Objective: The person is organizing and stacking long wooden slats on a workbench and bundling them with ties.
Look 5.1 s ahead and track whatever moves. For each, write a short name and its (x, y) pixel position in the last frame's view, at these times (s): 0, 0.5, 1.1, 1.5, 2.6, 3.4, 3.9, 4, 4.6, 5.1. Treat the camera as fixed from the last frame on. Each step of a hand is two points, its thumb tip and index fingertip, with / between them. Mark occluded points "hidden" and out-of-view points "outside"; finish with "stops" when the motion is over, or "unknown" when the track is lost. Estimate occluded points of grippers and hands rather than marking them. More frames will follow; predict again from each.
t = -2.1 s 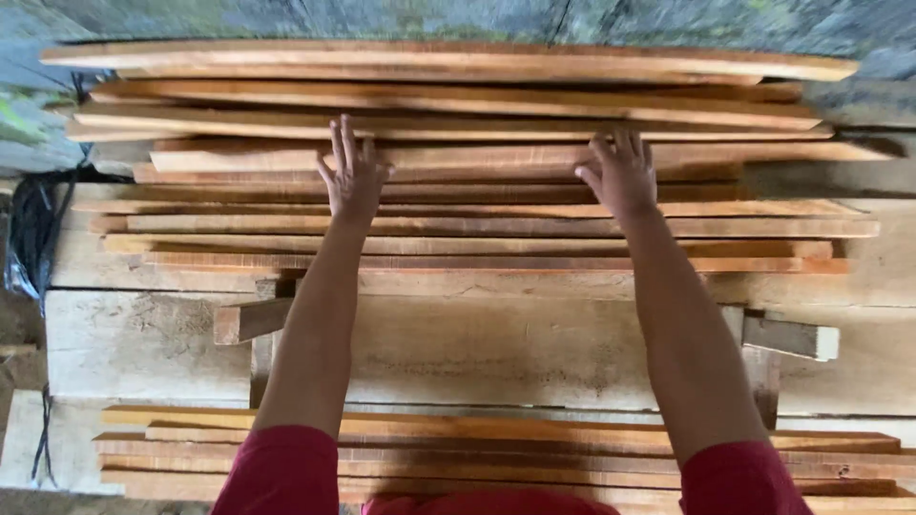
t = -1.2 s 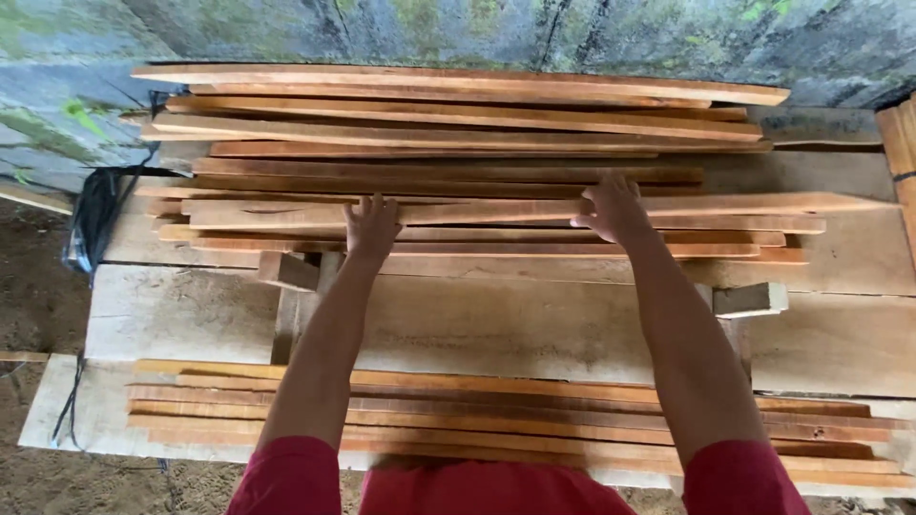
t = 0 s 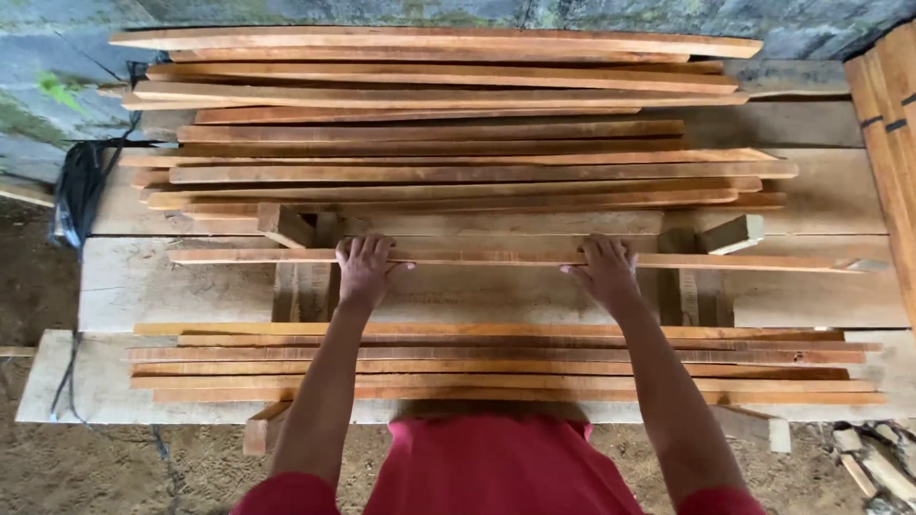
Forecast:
long wooden slat with pointed tip: (518, 259) (520, 269) (521, 278) (527, 282) (526, 317) (519, 308) (523, 307) (522, 305) (498, 293) (498, 293)
left hand: (409, 267)/(392, 247) (410, 263)/(402, 252) (408, 284)/(394, 261) (407, 286)/(390, 274) (417, 302)/(410, 304) (422, 322)/(405, 297) (423, 315)/(404, 295) (423, 314)/(404, 297) (415, 285)/(396, 293) (390, 203)/(382, 202)
right hand: (563, 269)/(579, 251) (574, 271)/(583, 260) (573, 290)/(584, 270) (570, 292)/(588, 278) (578, 295)/(596, 303) (578, 309)/(589, 306) (581, 308)/(594, 310) (581, 307)/(594, 310) (570, 291)/(586, 298) (589, 170)/(596, 175)

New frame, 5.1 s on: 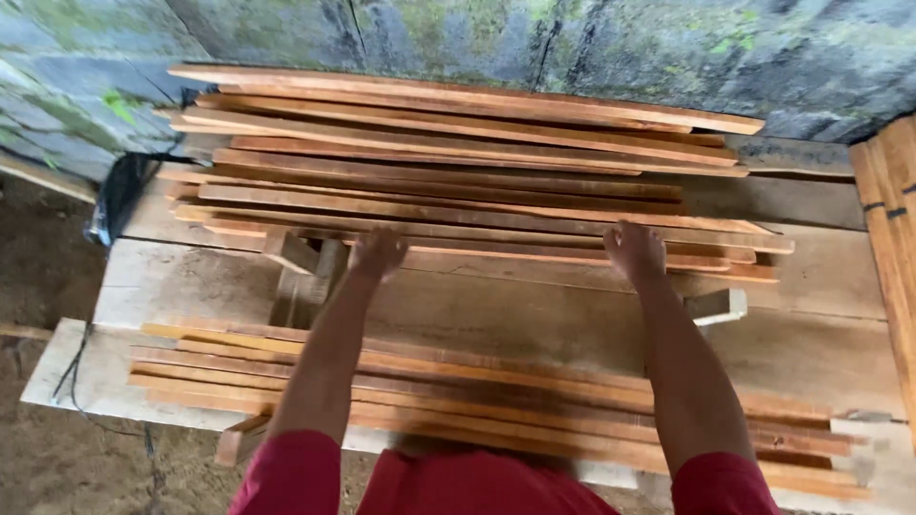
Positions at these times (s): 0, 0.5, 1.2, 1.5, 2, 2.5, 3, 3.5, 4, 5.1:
orange-brown wooden slat with blunt ends: (469, 122) (469, 122) (462, 143) (482, 165) (505, 190) (488, 281) (486, 276) (496, 300) (488, 319) (489, 334)
left hand: (407, 243)/(398, 240) (402, 137)/(394, 114) (414, 144)/(390, 111) (391, 156)/(390, 130) (394, 183)/(362, 156) (394, 273)/(377, 257) (407, 277)/(391, 253) (403, 290)/(384, 261) (398, 305)/(385, 292) (399, 317)/(393, 315)
right hand: (609, 238)/(615, 242) (586, 153)/(591, 129) (562, 152)/(571, 145) (581, 179)/(583, 165) (630, 212)/(655, 194) (606, 299)/(639, 287) (593, 298)/(611, 275) (604, 322)/(625, 308) (589, 332)/(614, 321) (577, 357)/(596, 351)

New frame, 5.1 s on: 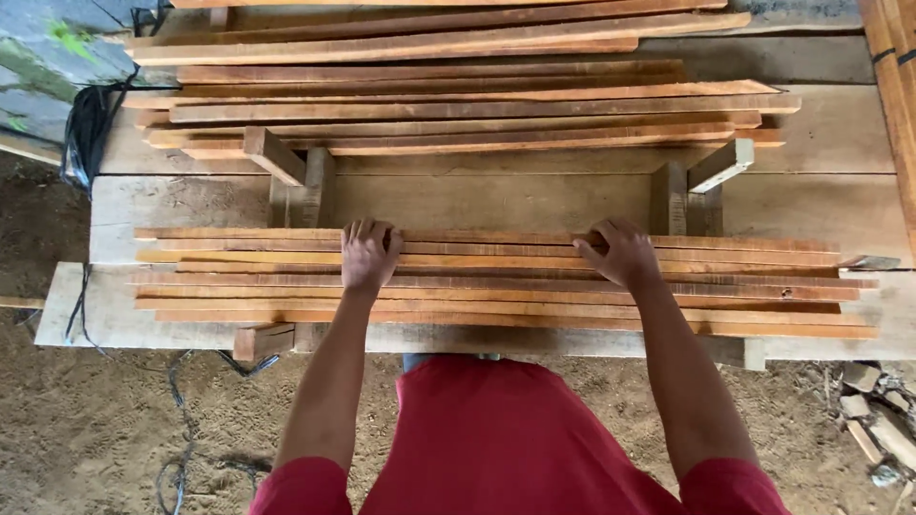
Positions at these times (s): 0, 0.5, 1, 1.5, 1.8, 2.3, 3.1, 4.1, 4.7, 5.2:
orange-brown wooden slat with blunt ends: (487, 236) (486, 234) (488, 232) (485, 235) (480, 237) (478, 230) (480, 210) (483, 181) (475, 184) (476, 189)
left hand: (395, 232)/(390, 231) (399, 227)/(393, 226) (397, 227)/(392, 225) (398, 234)/(393, 234) (402, 237)/(396, 238) (399, 234)/(396, 223) (382, 207)/(372, 200) (378, 211)/(369, 196) (379, 224)/(369, 195) (389, 231)/(389, 230)
right hand: (576, 244)/(595, 235) (554, 268)/(576, 232) (547, 282)/(560, 237) (558, 253)/(572, 237) (562, 248)/(568, 238) (564, 244)/(573, 223) (569, 199)/(580, 193) (569, 193)/(587, 172) (573, 214)/(591, 189) (541, 253)/(563, 259)

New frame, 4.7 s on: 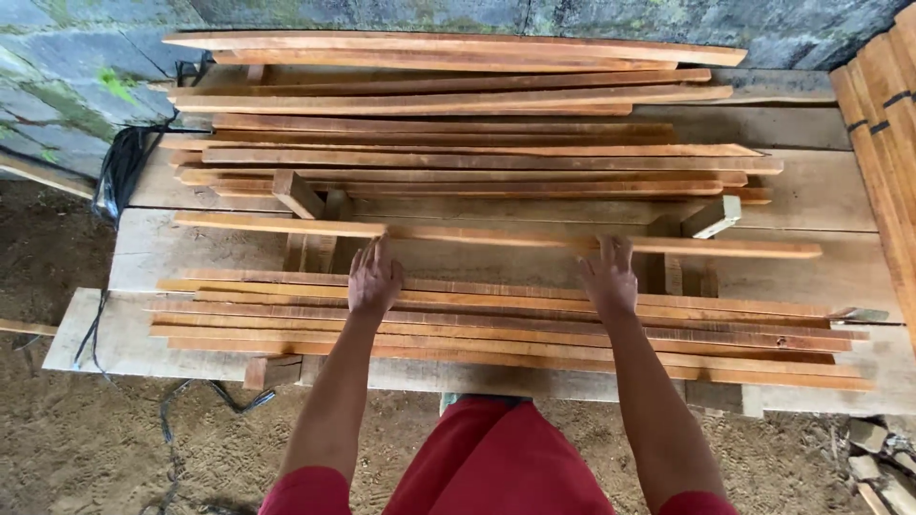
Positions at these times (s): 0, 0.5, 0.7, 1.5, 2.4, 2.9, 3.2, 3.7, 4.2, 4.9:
long wooden slat with pointed tip: (518, 290) (526, 292) (529, 292) (537, 280) (532, 246) stops
yellowish wooden slat: (491, 300) (491, 300) (491, 300) (491, 300) (491, 300) (488, 298) (493, 290) (491, 277) (490, 259) (502, 259)
reddish-brown wooden slat: (510, 310) (510, 310) (510, 310) (510, 310) (510, 310) (510, 310) (510, 310) (510, 310) (510, 310) (530, 306)
left hand: (394, 263)/(387, 236) (403, 269)/(403, 268) (423, 284)/(420, 276) (426, 278)/(414, 265) (411, 275)/(406, 248) (426, 285)/(422, 279) (425, 288)/(416, 274) (405, 278)/(404, 266) (409, 287)/(411, 261) (432, 308)/(421, 295)
right hand: (581, 262)/(599, 240) (550, 299)/(571, 305) (556, 294)/(581, 307) (557, 286)/(569, 270) (569, 275)/(590, 252) (537, 299)/(570, 310) (536, 300)/(547, 274) (544, 271)/(569, 276) (556, 280)/(572, 260) (512, 301)/(561, 308)

